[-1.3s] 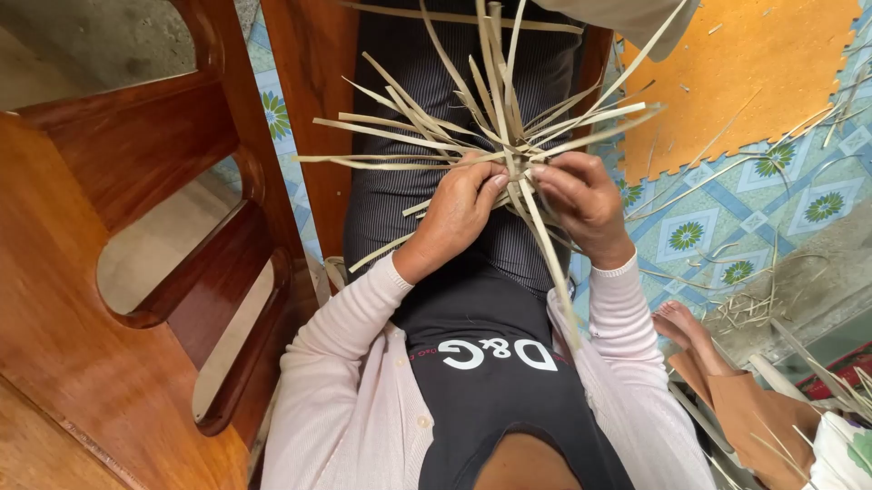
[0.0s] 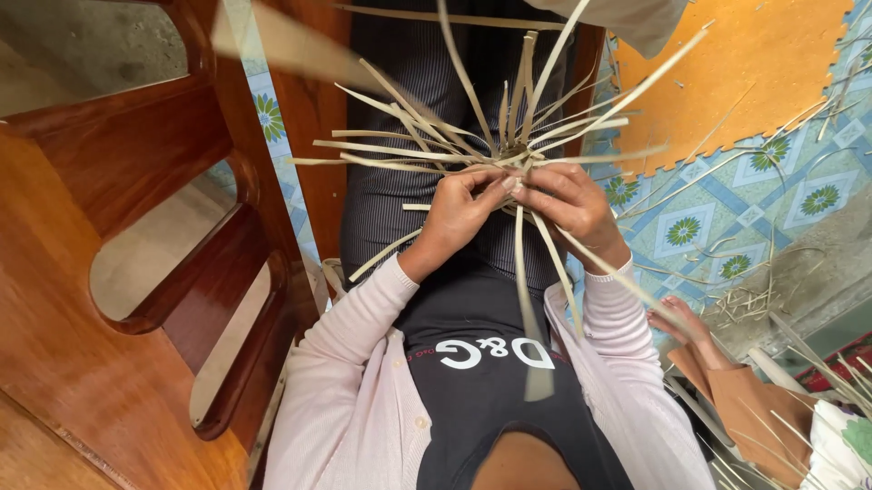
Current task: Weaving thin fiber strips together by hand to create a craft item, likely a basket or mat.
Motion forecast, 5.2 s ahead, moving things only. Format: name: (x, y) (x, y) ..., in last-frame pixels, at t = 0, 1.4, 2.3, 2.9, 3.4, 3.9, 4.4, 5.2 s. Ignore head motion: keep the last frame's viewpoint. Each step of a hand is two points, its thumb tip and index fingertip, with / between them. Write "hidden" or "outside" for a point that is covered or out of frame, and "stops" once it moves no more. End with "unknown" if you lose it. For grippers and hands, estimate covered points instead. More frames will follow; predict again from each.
partly woven fiber-strip basket: (515, 169) (509, 170) (502, 166) (511, 164) (510, 176) (495, 213) (494, 244) (489, 251)
left hand: (515, 178)/(518, 176) (517, 183)/(514, 168) (515, 231)/(491, 235) (511, 179)/(495, 169) (510, 184)/(510, 181) (488, 221)/(495, 219) (491, 244)/(495, 238) (484, 266)/(490, 258)
right hand: (520, 199)/(511, 195) (528, 187)/(529, 181) (500, 193)/(509, 161) (532, 181)/(530, 159) (509, 202)/(512, 185) (497, 232)/(493, 227) (494, 277)/(496, 264) (487, 251)/(489, 248)

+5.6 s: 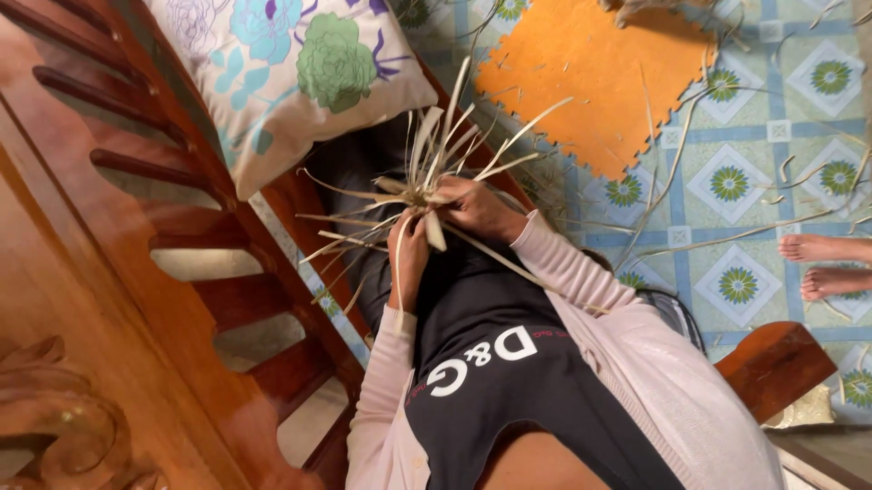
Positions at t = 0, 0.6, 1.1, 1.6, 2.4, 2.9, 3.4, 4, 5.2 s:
left hand: (424, 212)/(427, 206) (431, 213)/(430, 211) (421, 205)/(419, 203) (423, 205)/(420, 202) (425, 201)/(424, 206) (422, 194)/(421, 195) (415, 214)/(413, 209) (411, 205)/(414, 201) (411, 196)/(411, 192)
right hand: (425, 213)/(427, 206) (444, 231)/(437, 219) (421, 192)/(425, 188) (419, 209)/(417, 205) (484, 226)/(479, 215) (441, 226)/(440, 215) (427, 211)/(421, 208) (513, 175)/(504, 176) (425, 222)/(419, 213)

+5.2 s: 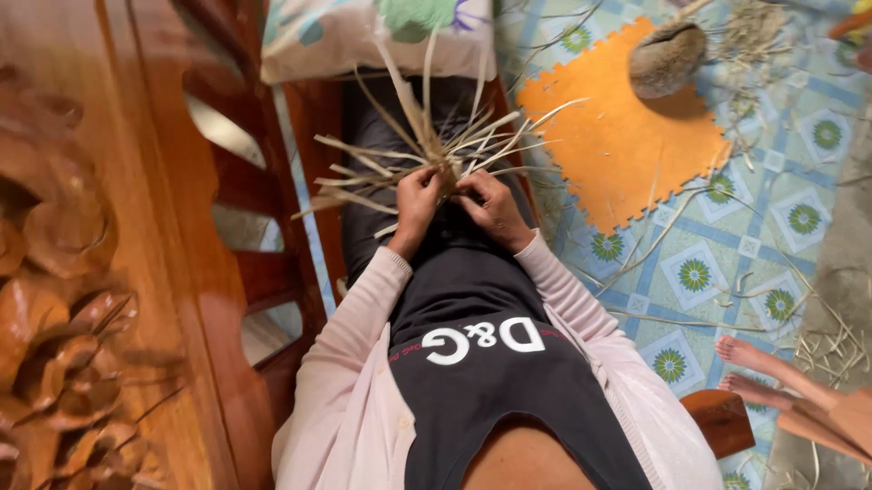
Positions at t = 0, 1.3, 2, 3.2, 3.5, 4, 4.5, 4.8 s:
left hand: (446, 169)/(445, 166) (453, 189)/(452, 182) stops
right hand: (454, 197)/(454, 186) (466, 195)/(451, 176) (493, 187)/(481, 172) (451, 174)/(453, 174) (453, 176)/(454, 179) (453, 186)/(451, 175) (451, 196)/(446, 194) (444, 166)/(442, 167)

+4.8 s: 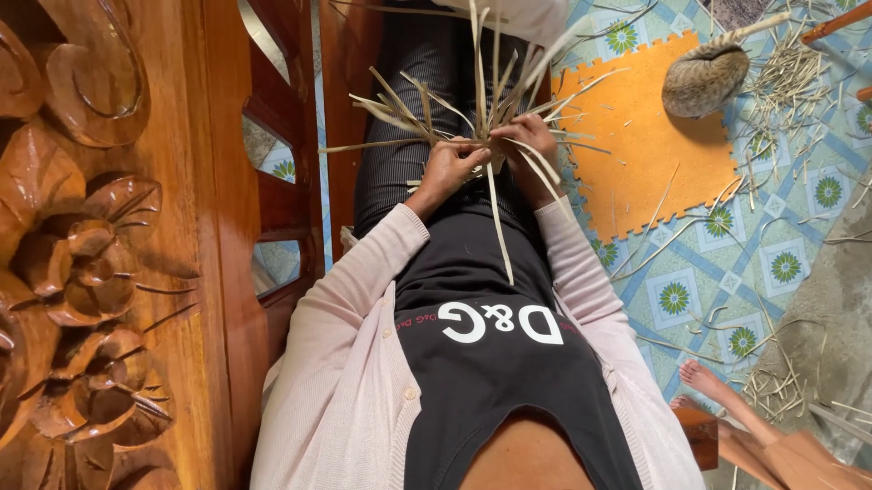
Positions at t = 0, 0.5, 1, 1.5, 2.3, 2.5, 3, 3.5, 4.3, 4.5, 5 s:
left hand: (493, 152)/(490, 147) (494, 146)/(489, 142) (496, 150)/(490, 150) (496, 143)/(492, 146) (508, 153)/(506, 151) (502, 150)/(498, 149) (489, 135)/(487, 152) (455, 122)/(442, 137) (499, 161)/(493, 163) (486, 162)/(480, 164) (479, 157)/(477, 156)
right hand: (493, 132)/(492, 132) (497, 157)/(500, 152) (500, 134)/(498, 135) (501, 151)/(503, 149) (508, 160)/(512, 146) (501, 177)/(501, 175) (486, 185)/(503, 137) (486, 175)/(491, 144) (517, 160)/(517, 141) (509, 162)/(514, 143) (504, 164)/(500, 140)

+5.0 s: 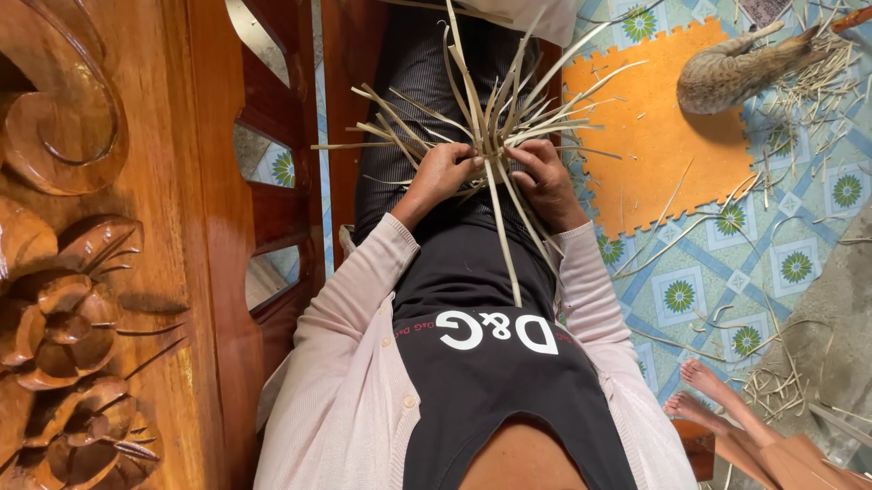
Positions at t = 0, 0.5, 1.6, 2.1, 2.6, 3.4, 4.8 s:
left hand: (484, 160)/(482, 159) (462, 175)/(468, 151) (484, 168)/(477, 167) (487, 151)/(482, 156) (476, 156)/(470, 156) (489, 161)/(488, 156) (485, 160)/(487, 154)
right hand: (510, 168)/(506, 144) (494, 172)/(489, 167) (492, 168)/(488, 161) (487, 146)/(488, 153) (482, 137)/(480, 146) (479, 145)/(475, 148) (491, 140)/(485, 143)

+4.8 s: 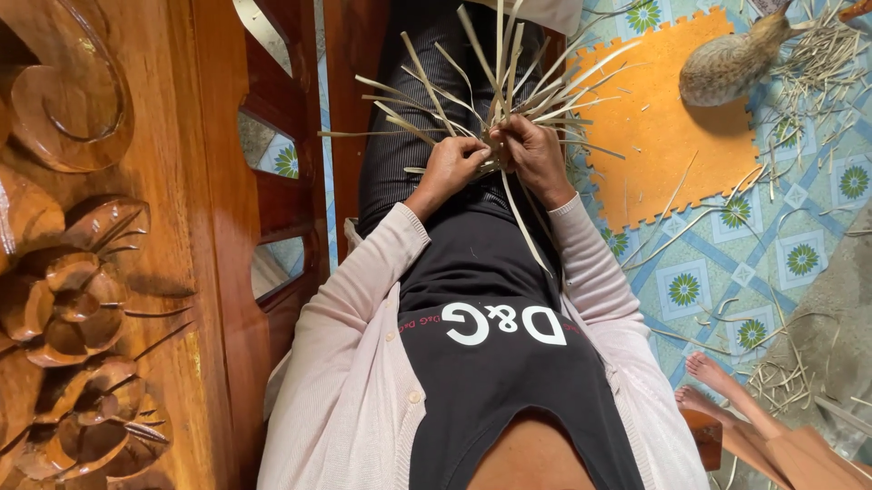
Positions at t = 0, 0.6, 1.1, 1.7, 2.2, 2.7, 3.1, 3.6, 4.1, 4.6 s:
partly woven fiber-strip basket: (496, 144) (501, 151) (500, 146) (507, 151) (513, 147) (518, 152) (516, 154) (528, 145) stops
left hand: (490, 151)/(492, 146) (493, 152)/(493, 150) (493, 152)/(492, 154) (499, 151)/(501, 147) (513, 154)/(505, 157) (518, 153)/(503, 160) (514, 161)/(503, 163) (513, 147)/(518, 148) (520, 144)/(521, 155) (518, 148)/(536, 154)
right hand: (496, 130)/(490, 134) (500, 164)/(496, 163) (529, 247)/(531, 244) (507, 175)/(509, 166) (509, 168)/(507, 159) (516, 167)/(527, 160) (514, 177)/(519, 165) (525, 173)/(545, 145) (525, 174)/(544, 149) (531, 166)/(548, 142)

